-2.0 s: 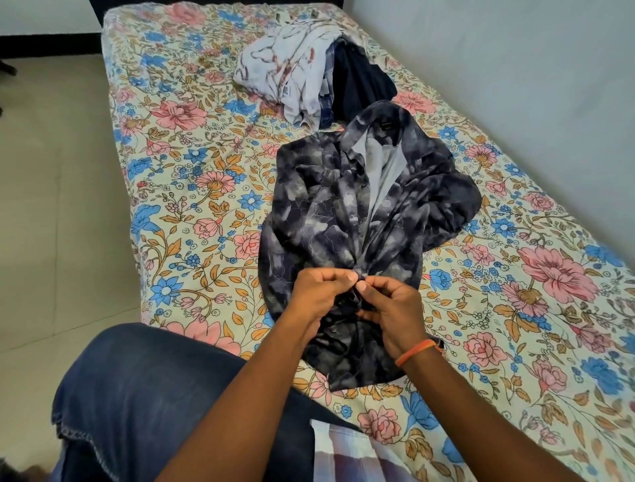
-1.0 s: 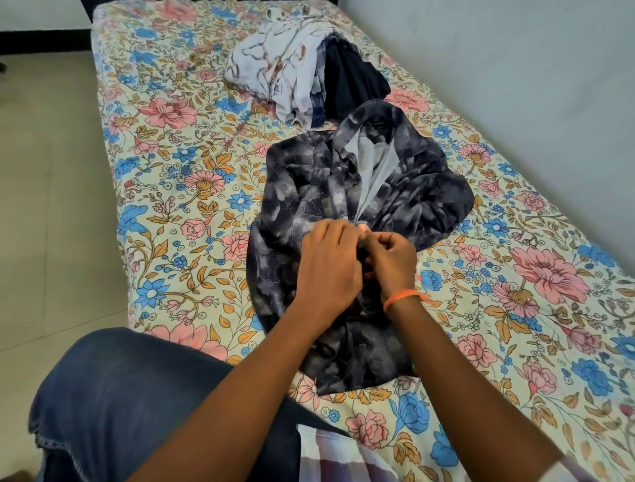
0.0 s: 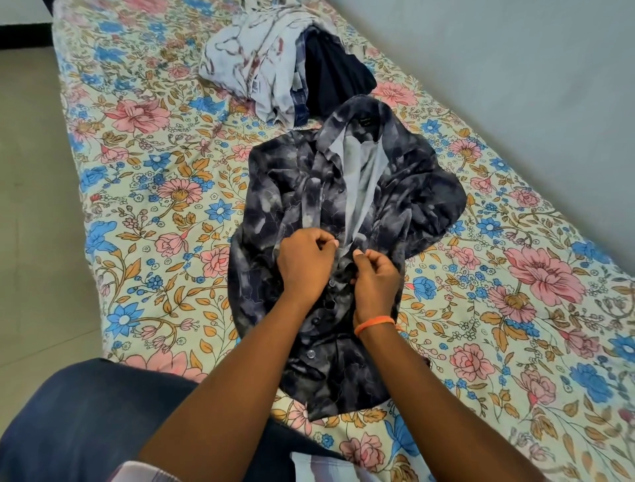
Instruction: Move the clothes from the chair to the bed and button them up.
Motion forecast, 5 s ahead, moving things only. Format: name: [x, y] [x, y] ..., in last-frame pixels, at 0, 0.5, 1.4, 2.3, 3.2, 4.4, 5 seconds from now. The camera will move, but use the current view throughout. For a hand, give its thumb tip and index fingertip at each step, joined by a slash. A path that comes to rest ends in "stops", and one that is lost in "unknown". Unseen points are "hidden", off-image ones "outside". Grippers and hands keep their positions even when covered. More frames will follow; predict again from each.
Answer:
left hand: [333, 237]/[337, 241] [335, 272]/[335, 274] [328, 277]/[333, 278] [326, 276]/[332, 286] [327, 276]/[332, 284] [360, 216]/[366, 219] [356, 222]/[358, 223]
right hand: [357, 253]/[356, 257] [348, 280]/[346, 280] [340, 291]/[339, 282] [342, 295]/[335, 280] [341, 279]/[337, 282] [365, 227]/[363, 230] [364, 230]/[363, 229]

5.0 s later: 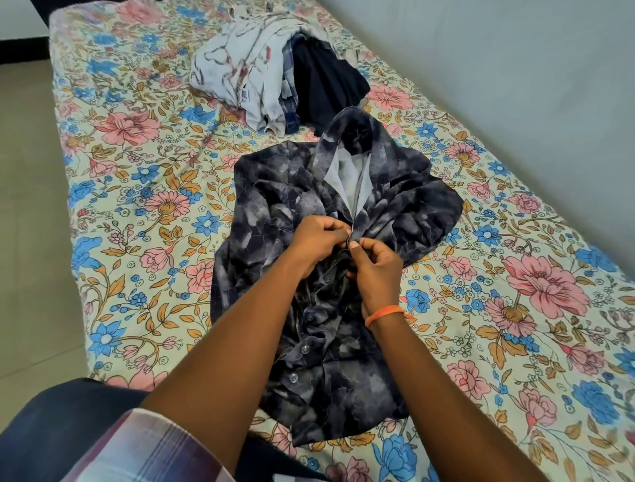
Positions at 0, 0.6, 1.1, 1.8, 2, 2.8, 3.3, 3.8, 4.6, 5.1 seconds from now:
dark grey patterned shirt: [329, 268] [322, 277] [321, 282] stops
left hand: [345, 234]/[347, 234] [342, 264]/[340, 273] [331, 295]/[334, 302] [332, 295]/[335, 301] [331, 295]/[335, 302] [331, 296]/[341, 299] [342, 297]/[338, 316] [342, 291]/[341, 290] [338, 292]/[339, 294] [340, 290]/[345, 299]
right hand: [353, 241]/[352, 241] [355, 263]/[356, 262] [361, 293]/[360, 289] [350, 299]/[348, 295] [346, 303]/[345, 297] [342, 303]/[343, 298] [345, 301]/[345, 299] [347, 298]/[348, 295] [343, 294]/[342, 296] [355, 290]/[354, 291]

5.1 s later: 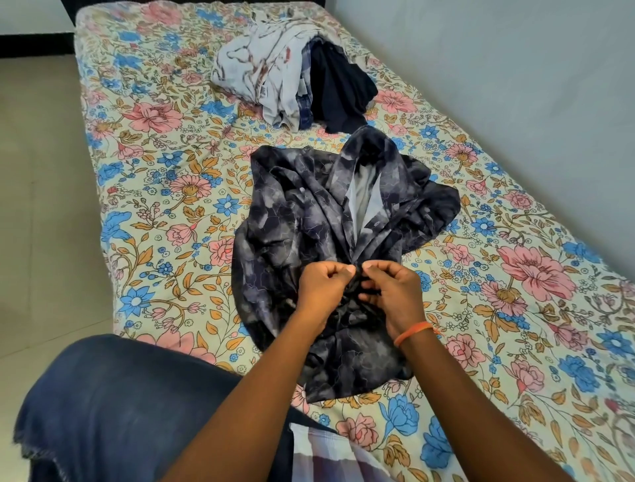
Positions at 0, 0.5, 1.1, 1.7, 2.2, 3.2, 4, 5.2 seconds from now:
left hand: [351, 265]/[355, 274] [365, 235]/[355, 224] [371, 213]/[374, 215] [376, 210]/[375, 212] [399, 181]/[400, 190] [370, 261]/[377, 261] [368, 259]/[374, 257] [370, 264]/[372, 267]
right hand: [365, 266]/[364, 267] [378, 216]/[381, 230] [377, 219]/[379, 219] [382, 220]/[383, 221] [411, 187]/[407, 187] [387, 264]/[385, 264] [384, 271]/[380, 268] [378, 269]/[380, 260]

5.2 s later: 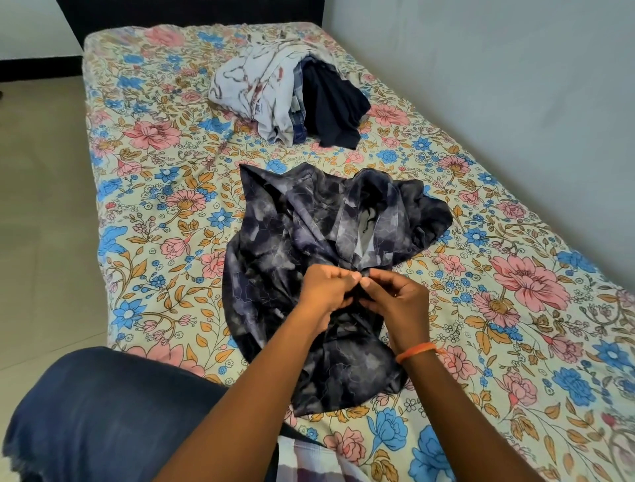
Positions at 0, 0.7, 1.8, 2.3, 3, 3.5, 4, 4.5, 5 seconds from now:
dark grey patterned shirt: [322, 273] [323, 275] [329, 282] [336, 269] [324, 272] [307, 276] stops
left hand: [358, 276]/[361, 279] [348, 277]/[357, 285] [362, 225]/[345, 221] [312, 139]/[305, 122] [266, 232]/[253, 242] [213, 245]/[206, 254] [258, 193]/[266, 204] [204, 140]/[222, 146] [258, 228]/[270, 234]
right hand: [365, 280]/[367, 272] [362, 280]/[367, 271] [382, 218]/[402, 217] [453, 173]/[450, 171] [288, 198]/[276, 175] [286, 133]/[309, 150] [258, 145]/[262, 176] [272, 206]/[281, 220] [299, 203]/[286, 202]

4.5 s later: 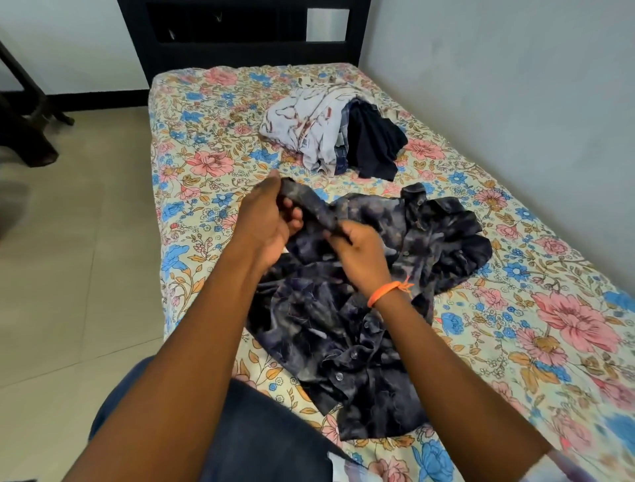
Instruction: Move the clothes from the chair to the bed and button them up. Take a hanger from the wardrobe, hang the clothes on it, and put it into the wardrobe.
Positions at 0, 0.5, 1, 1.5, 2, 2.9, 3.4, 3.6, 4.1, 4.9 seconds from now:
dark grey patterned shirt: [357, 303] [357, 305] [362, 305] [338, 292] [280, 192] hidden hidden hidden hidden hidden
left hand: [276, 176]/[287, 181] [317, 256]/[324, 260] [298, 286]/[292, 273] [243, 232]/[244, 235] [219, 243]/[209, 240] unknown
right hand: [327, 235]/[334, 248] [351, 233]/[338, 231] [428, 265]/[427, 271] [304, 290]/[319, 287] [294, 284]/[305, 287] unknown

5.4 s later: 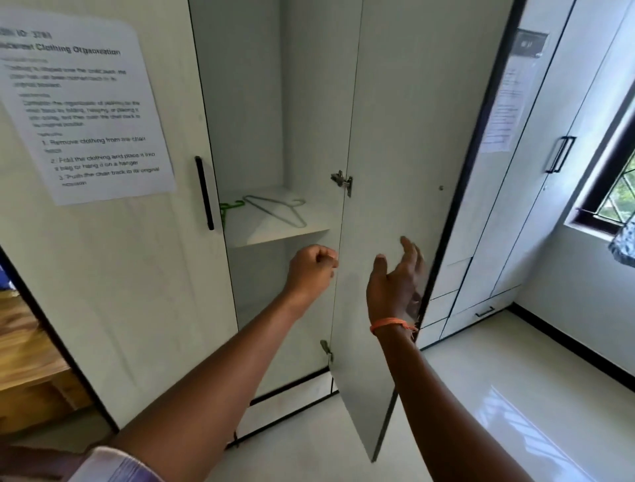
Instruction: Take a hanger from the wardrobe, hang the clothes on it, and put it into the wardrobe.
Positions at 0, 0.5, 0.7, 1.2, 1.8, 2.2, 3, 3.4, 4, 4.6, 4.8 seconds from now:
plain white wardrobe door: [412, 209] [362, 260] stops
white wardrobe door with task sheet: [124, 229] [124, 229] [116, 226] [135, 232] [79, 285] [11, 299] [67, 305] stops
green plastic hanger: [226, 210] [226, 210] [226, 210] [226, 210] [226, 210] [226, 210] [226, 210] [226, 210] [225, 201] [223, 191] [221, 176]
left hand: [330, 255]/[338, 257] [233, 230]/[214, 222] [207, 207]/[194, 204] [202, 206]/[209, 216] [84, 296]/[93, 304] outside [178, 268]/[171, 260] [208, 234]/[201, 234] [218, 227]/[212, 228] [232, 221]/[231, 226] [235, 213]/[240, 211]
right hand: [381, 257]/[401, 239] [285, 222]/[282, 222] [229, 208]/[230, 210] [215, 213]/[216, 216] [101, 309]/[129, 303] outside/[22, 345] [203, 241]/[210, 246] [235, 218]/[241, 219] [228, 216]/[233, 221] [235, 200]/[237, 204] [235, 194]/[239, 193]

